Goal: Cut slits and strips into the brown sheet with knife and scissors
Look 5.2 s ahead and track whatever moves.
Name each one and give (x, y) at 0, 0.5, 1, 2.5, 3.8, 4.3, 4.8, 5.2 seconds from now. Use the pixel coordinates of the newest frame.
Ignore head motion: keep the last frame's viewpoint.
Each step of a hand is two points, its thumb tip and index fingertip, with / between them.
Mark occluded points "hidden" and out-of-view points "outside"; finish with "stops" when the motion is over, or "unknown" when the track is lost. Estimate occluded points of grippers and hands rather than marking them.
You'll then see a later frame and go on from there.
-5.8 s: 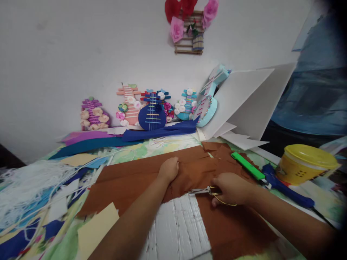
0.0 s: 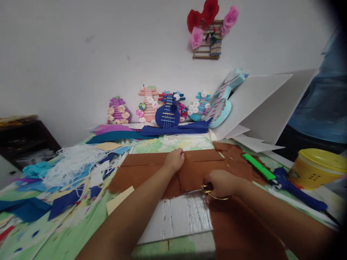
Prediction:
gold-handled scissors: (204, 189) (202, 189) (200, 187) hidden (223, 177) (240, 180) (296, 197) (241, 201)
pale yellow card: (119, 201) (119, 201) (119, 201) (119, 201) (119, 201) (123, 220) (150, 208) (220, 226)
cut rectangular brown piece: hidden (191, 173) hidden hidden (245, 180) stops

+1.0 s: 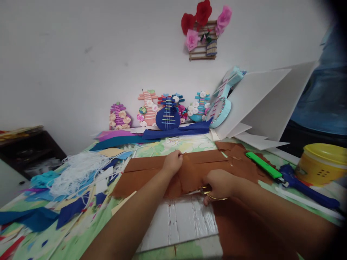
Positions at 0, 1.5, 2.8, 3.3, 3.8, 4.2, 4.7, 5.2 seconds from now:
gold-handled scissors: (204, 189) hidden (226, 177) (244, 180) (304, 195) (246, 202) (223, 198) (210, 208)
pale yellow card: (123, 204) (123, 204) (123, 204) (129, 226) (153, 215) (225, 230) (220, 210) (210, 211)

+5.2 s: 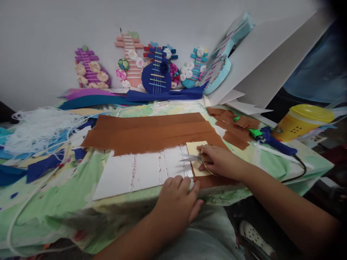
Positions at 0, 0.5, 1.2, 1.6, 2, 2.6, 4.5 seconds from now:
left hand: (199, 200)/(199, 184) (203, 199)/(203, 185) (200, 200)/(202, 187) (172, 145)/(170, 149) (190, 141)/(187, 132) (190, 142)/(187, 132) (150, 124)/(151, 131)

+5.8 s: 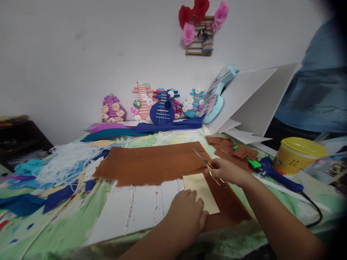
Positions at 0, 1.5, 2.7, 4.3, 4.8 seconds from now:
gold-handled scissors: (208, 164) (210, 155) stops
green utility knife: (254, 164) hidden (290, 153) (205, 159) (203, 157)
cut rectangular brown piece: (232, 159) (250, 165) (238, 170) stops
left hand: (207, 213)/(201, 212) (201, 217)/(197, 201) (203, 217)/(199, 202) unknown
right hand: (206, 170)/(210, 173) (255, 145)/(252, 146) (272, 166)/(271, 165) (190, 170)/(187, 166) (191, 170)/(187, 166)

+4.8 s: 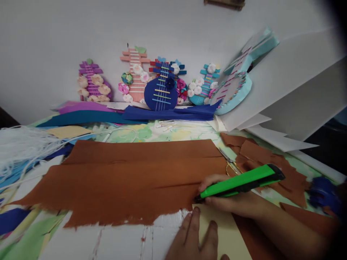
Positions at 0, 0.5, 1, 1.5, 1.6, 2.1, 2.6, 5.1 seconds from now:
green utility knife: (239, 183) (237, 188) (239, 183) (240, 182) (240, 182) (240, 180) (241, 180) (246, 176)
right hand: (209, 202)/(201, 192) (208, 204)/(198, 197) (209, 201)/(201, 194) (209, 201)/(201, 192) (209, 202)/(200, 194) (212, 201)/(202, 194) (215, 201)/(204, 195) (209, 194)/(205, 187)

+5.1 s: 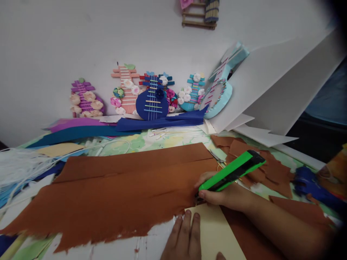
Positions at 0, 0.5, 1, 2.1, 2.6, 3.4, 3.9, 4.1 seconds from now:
right hand: (199, 195)/(196, 189) (199, 200)/(201, 193) (199, 201)/(200, 193) (205, 204)/(201, 193) (207, 204)/(204, 193) (210, 204)/(206, 193) (213, 203)/(211, 191) (213, 204)/(209, 193)

